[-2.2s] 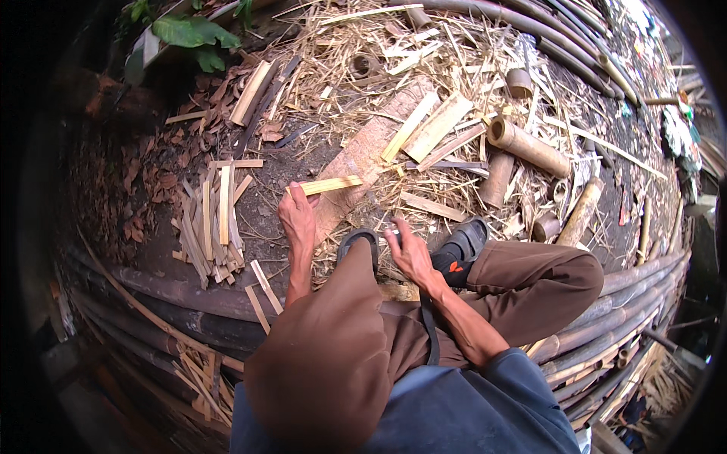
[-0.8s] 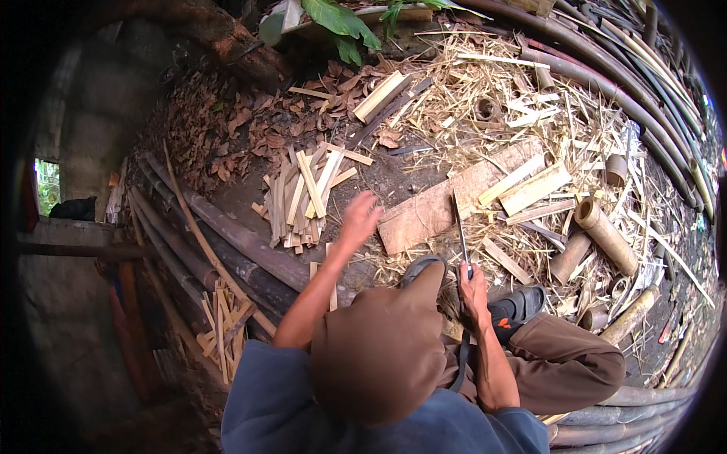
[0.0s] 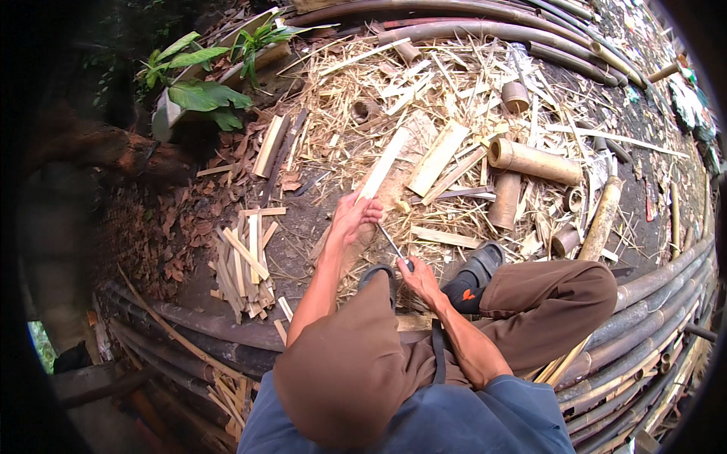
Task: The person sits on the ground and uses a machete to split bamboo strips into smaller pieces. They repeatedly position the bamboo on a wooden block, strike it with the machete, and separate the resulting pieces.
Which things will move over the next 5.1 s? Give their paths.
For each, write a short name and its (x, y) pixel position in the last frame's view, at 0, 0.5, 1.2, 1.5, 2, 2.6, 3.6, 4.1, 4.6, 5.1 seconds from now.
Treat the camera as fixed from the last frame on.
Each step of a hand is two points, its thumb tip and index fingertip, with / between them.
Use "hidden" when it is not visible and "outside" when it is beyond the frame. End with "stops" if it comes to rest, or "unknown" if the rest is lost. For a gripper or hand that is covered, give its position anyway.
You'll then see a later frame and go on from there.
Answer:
machete: (390, 241) (373, 237) (401, 224) (396, 224) (398, 230) (402, 173) (377, 169) (380, 159) (371, 169) (440, 182)
pale bamboo strip: (383, 166) (357, 223) (224, 259) (246, 251) stops
wide bamboo slat: (437, 158) (437, 158) (437, 158) (437, 158) (426, 140) (365, 190) (376, 191) (381, 190) (383, 196) (379, 183)
left hand: (370, 195)/(375, 196) (335, 241)/(341, 250) (243, 279)/(231, 275) (343, 210)/(337, 200) (408, 168)/(407, 156) (370, 191)/(364, 181) (383, 196)/(381, 188) (375, 199)/(370, 188) (378, 201)/(378, 186) (386, 184)/(380, 177)
right hand: (399, 261)/(407, 267) (399, 258)/(413, 255) (409, 249)/(418, 250) (401, 251)/(408, 254) (405, 247)/(408, 254) (423, 228)/(424, 214) (394, 222)/(400, 210) (403, 199)/(412, 210) (400, 221)/(407, 213) (451, 217)/(458, 214)

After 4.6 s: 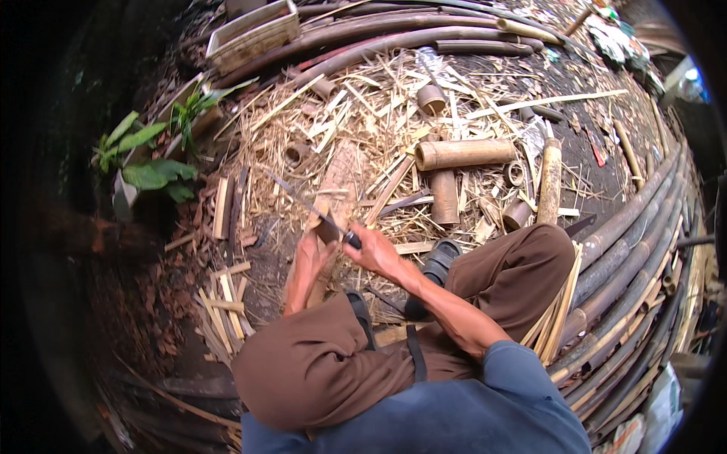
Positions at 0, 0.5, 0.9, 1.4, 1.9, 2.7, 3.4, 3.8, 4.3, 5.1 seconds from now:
machete: (309, 207) (379, 200) (344, 198) (292, 252) (315, 179) (283, 216) (304, 232) (314, 232) (291, 262) (298, 269)
wide bamboo slat: (326, 227) (321, 216) (295, 236) (302, 217) (296, 245) (318, 257) (287, 218) (309, 233) (300, 219) (315, 232)
left hand: (325, 233)/(321, 219) (329, 215)/(323, 211) (295, 223)/(298, 221) (314, 252)/(299, 236) (295, 265)/(305, 263) (307, 266)/(318, 262) (298, 242)/(298, 246) (306, 261)/(303, 262) (294, 249)/(303, 249) (330, 268)/(330, 266)
right hand: (347, 245)/(351, 236) (398, 228)/(404, 224) (377, 236)/(378, 220) (349, 247)/(355, 237) (365, 204)/(369, 201) (338, 236)/(334, 213) (349, 245)/(357, 237) (376, 229)/(383, 224) (351, 253)/(356, 246) (352, 262)/(353, 252)

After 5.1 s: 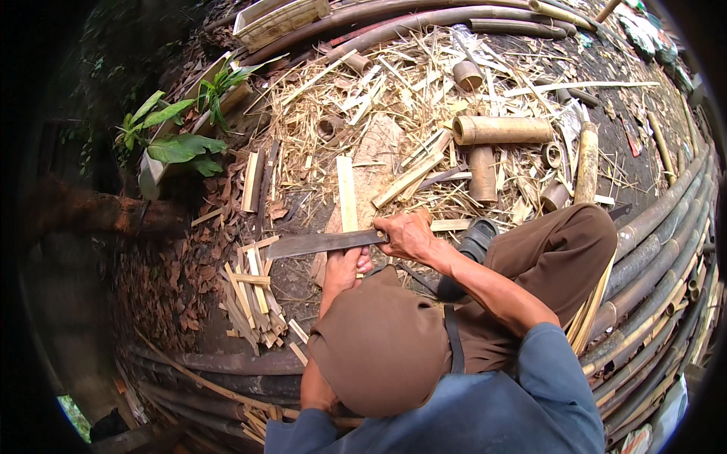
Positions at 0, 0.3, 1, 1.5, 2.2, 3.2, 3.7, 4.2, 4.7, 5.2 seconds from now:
machete: (327, 242) (395, 166) (389, 192) (346, 190) (338, 222) (409, 144) (392, 176) (402, 200) (342, 183) (346, 188)
wide bamboo slat: (348, 202) (349, 221) (342, 235) (330, 245) (349, 213) (288, 263) (309, 203) (324, 211) (348, 208) (358, 209)
left hand: (361, 241)/(361, 239) (355, 263)/(358, 257) (348, 275)/(350, 271) (327, 247)/(343, 239) (359, 250)/(359, 248) (291, 273)/(299, 259) (318, 207)/(303, 200) (322, 205)/(316, 194) (359, 207)/(352, 206) (367, 214)/(358, 206)
right hand: (384, 237)/(387, 225) (427, 192)/(429, 181) (428, 200)/(430, 192) (379, 214)/(380, 209) (396, 212)/(397, 204) (426, 177)/(430, 176) (405, 224)/(406, 197) (412, 238)/(416, 217) (362, 210)/(356, 209) (365, 209)/(362, 227)

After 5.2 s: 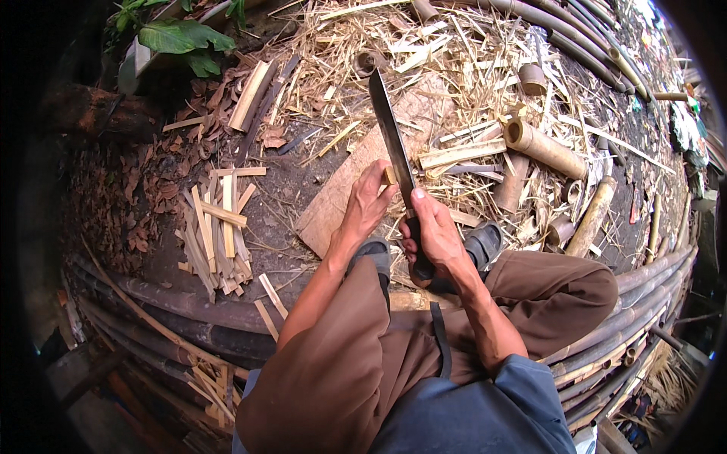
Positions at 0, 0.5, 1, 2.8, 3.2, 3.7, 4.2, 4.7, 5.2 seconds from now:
machete: (396, 153) (398, 155) (390, 135) (408, 155) (400, 153) (400, 154) (398, 133) (411, 139) (375, 122)
wide bamboo slat: (389, 176) (390, 176) (389, 172) (375, 170) (393, 174) (394, 174) (399, 169) (405, 168) (387, 163)
left hand: (398, 185)/(390, 172) (399, 184)/(391, 171) (397, 183)/(392, 172) (383, 172)/(378, 159) (399, 184)/(393, 169) (404, 184)/(397, 163) (405, 176)/(404, 159) (417, 199)/(388, 148) (369, 208)/(355, 183)
right hand: (415, 189)/(398, 205) (416, 189)/(403, 208) (407, 194)/(398, 171) (425, 214)/(418, 190) (418, 196)/(396, 193) (418, 197)/(401, 187) (415, 199)/(410, 176) (426, 198)/(420, 175) (407, 208)/(417, 169)

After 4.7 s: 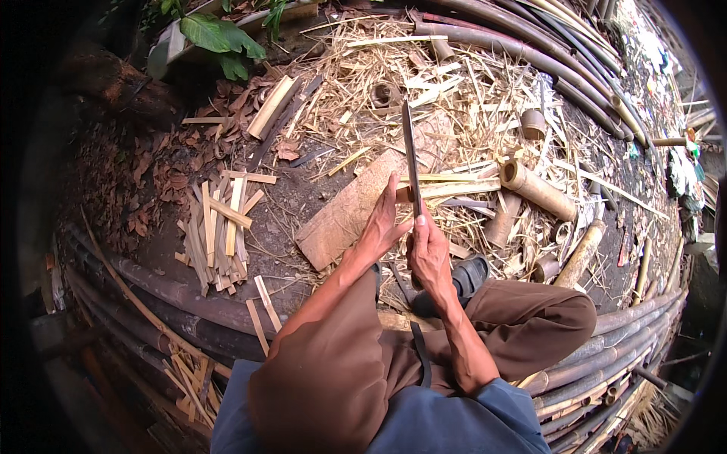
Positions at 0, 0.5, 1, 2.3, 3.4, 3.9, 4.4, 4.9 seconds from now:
machete: (412, 168) (384, 149) (382, 187) (395, 207) (369, 224) (394, 228) (388, 222) (383, 223)
wide bamboo slat: (404, 194) (390, 187) (376, 200) (415, 179) (358, 200) (369, 207) (355, 197) (351, 216)
left hand: (412, 224)/(391, 174) (367, 227)/(357, 203) (388, 203)/(383, 185) (423, 182)/(417, 175) (329, 189)/(332, 192) (343, 199)/(348, 207) (361, 191)/(359, 182) (327, 185)/(351, 208)
right hand: (420, 223)/(417, 201) (402, 229)/(415, 195) (388, 232)/(405, 204) (403, 231)/(406, 221) (379, 266)/(388, 262) (392, 260)/(389, 265) (395, 259)/(391, 265) (391, 256)/(398, 262)

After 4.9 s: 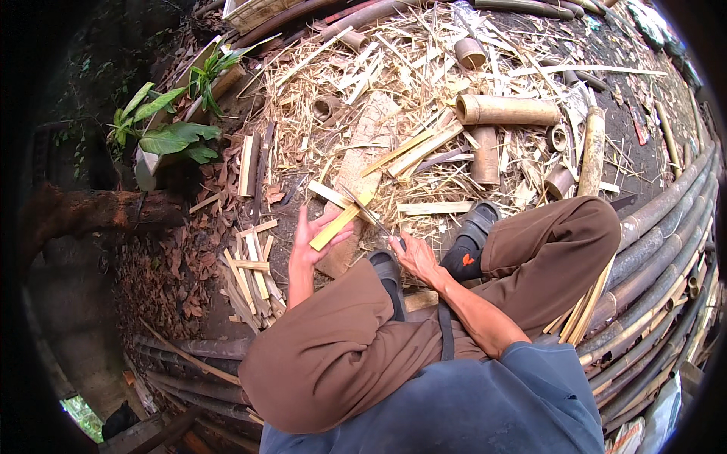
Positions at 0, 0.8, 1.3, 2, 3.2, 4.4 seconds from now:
machete: (371, 216) (364, 230) (374, 203) (388, 214) (390, 217) (384, 209)
wide bamboo slat: (340, 222) (340, 205) (318, 205) (264, 243) (254, 274) (254, 274)
flat pale split bamboo strip: (340, 201) (340, 201) (340, 201) (340, 201) (333, 199) (326, 210)
left hand: (308, 207)/(340, 216) (319, 216)/(330, 214) (285, 230)/(296, 222) (263, 270)/(265, 259) (289, 174)/(299, 168) (310, 212)/(309, 204)
right hand: (392, 241)/(404, 243) (387, 245)/(392, 248) (390, 221)/(397, 217) (463, 159)/(456, 163) (412, 243)/(419, 232) (402, 236)/(410, 238)

